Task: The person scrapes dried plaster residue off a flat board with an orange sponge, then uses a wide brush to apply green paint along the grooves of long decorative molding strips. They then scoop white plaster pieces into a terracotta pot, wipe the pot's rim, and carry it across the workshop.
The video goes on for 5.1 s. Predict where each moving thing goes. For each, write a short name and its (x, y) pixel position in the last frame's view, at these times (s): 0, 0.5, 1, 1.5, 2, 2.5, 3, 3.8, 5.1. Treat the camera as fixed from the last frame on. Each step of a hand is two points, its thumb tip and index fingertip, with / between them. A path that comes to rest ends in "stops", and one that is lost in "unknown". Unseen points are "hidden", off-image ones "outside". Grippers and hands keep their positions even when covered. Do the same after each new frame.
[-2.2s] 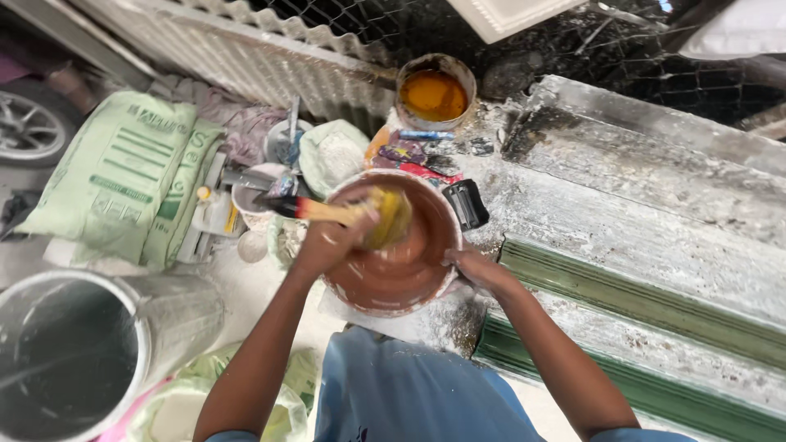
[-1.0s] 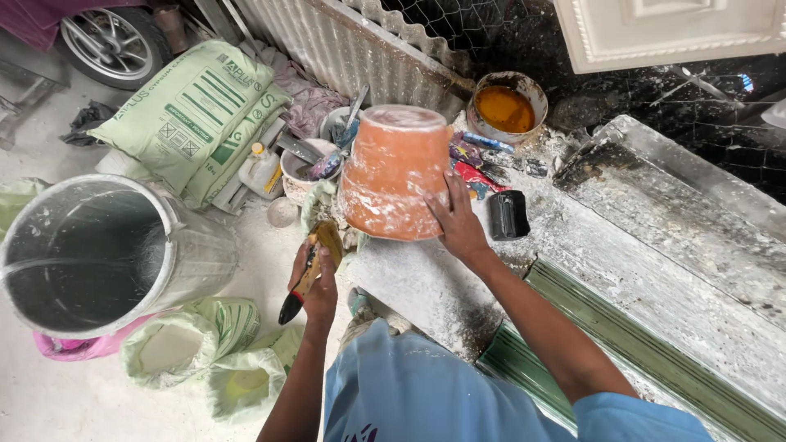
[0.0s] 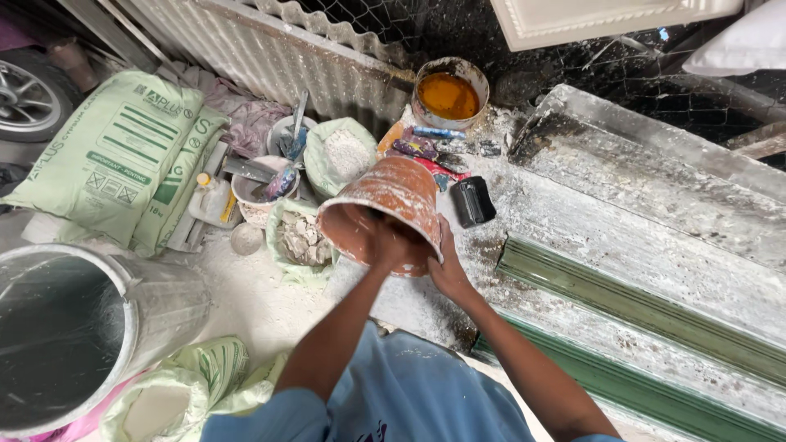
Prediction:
terracotta-colored pot: (383, 215) (383, 220) (382, 224) (381, 232) (373, 232) (361, 227) (370, 225) (366, 222) (368, 236)
wide paintbrush with yellow bristles: (383, 223) (390, 247) (401, 221) (408, 221) (386, 243) (395, 235) (354, 205) (356, 222) (378, 233)
left hand: (408, 221)/(402, 208) (416, 251)/(412, 240) (409, 226)/(408, 232) (403, 225)/(393, 222) (385, 232)/(385, 232) (375, 223)/(377, 217) (364, 212)/(369, 204) (350, 221)/(373, 198) (361, 221)/(366, 212)
right hand: (434, 260)/(444, 216) (428, 242)/(442, 213) (430, 185)/(426, 168) (405, 189)/(389, 176) (380, 185)/(366, 173) (367, 174)/(358, 165) (375, 164)/(367, 160) (372, 156)/(362, 159) (382, 183)/(372, 176)

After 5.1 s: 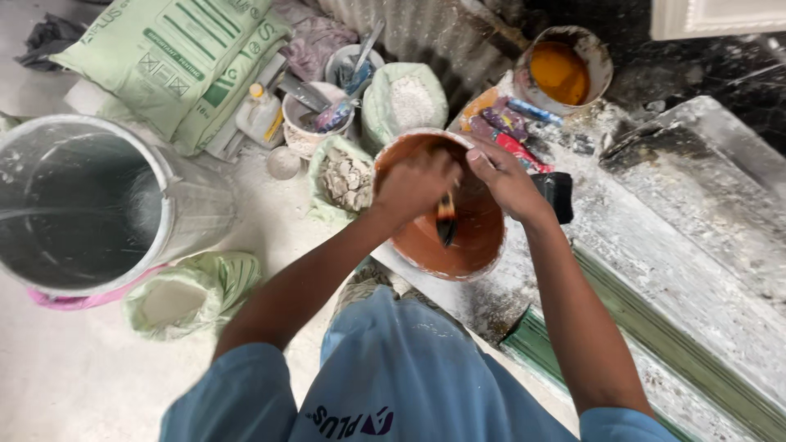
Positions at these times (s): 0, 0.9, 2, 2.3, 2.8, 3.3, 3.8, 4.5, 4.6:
terracotta-colored pot: (438, 204) (464, 221) (492, 266) (601, 364) outside outside outside outside outside
wide paintbrush with yellow bristles: (446, 203) (488, 182) (604, 76) (604, 76) hidden hidden hidden hidden hidden
left hand: (430, 184)/(437, 176) (502, 193)/(500, 197) (569, 155)/(564, 154) (653, 322)/(645, 299) outside outside outside outside outside
right hand: (473, 152)/(462, 140) (545, 219)/(536, 202) (520, 323)/(514, 313) (601, 412)/(598, 393) outside outside outside outside outside

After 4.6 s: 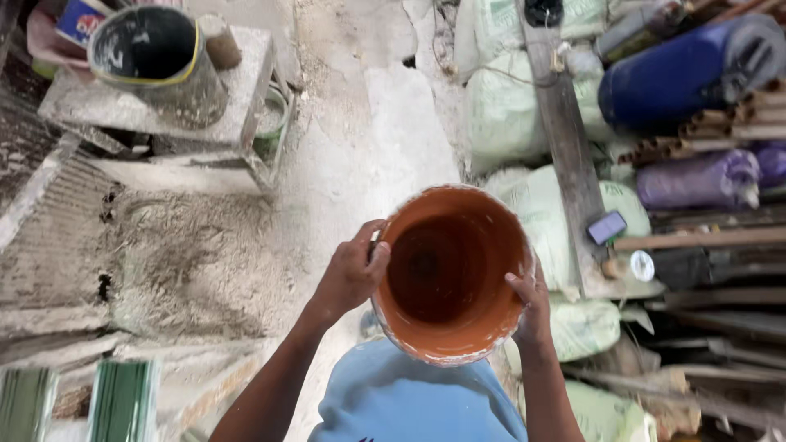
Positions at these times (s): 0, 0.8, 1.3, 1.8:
terracotta-colored pot: (451, 274) outside outside outside
left hand: (382, 245)/(383, 228) outside outside outside
right hand: (507, 281)/(513, 234) outside outside outside

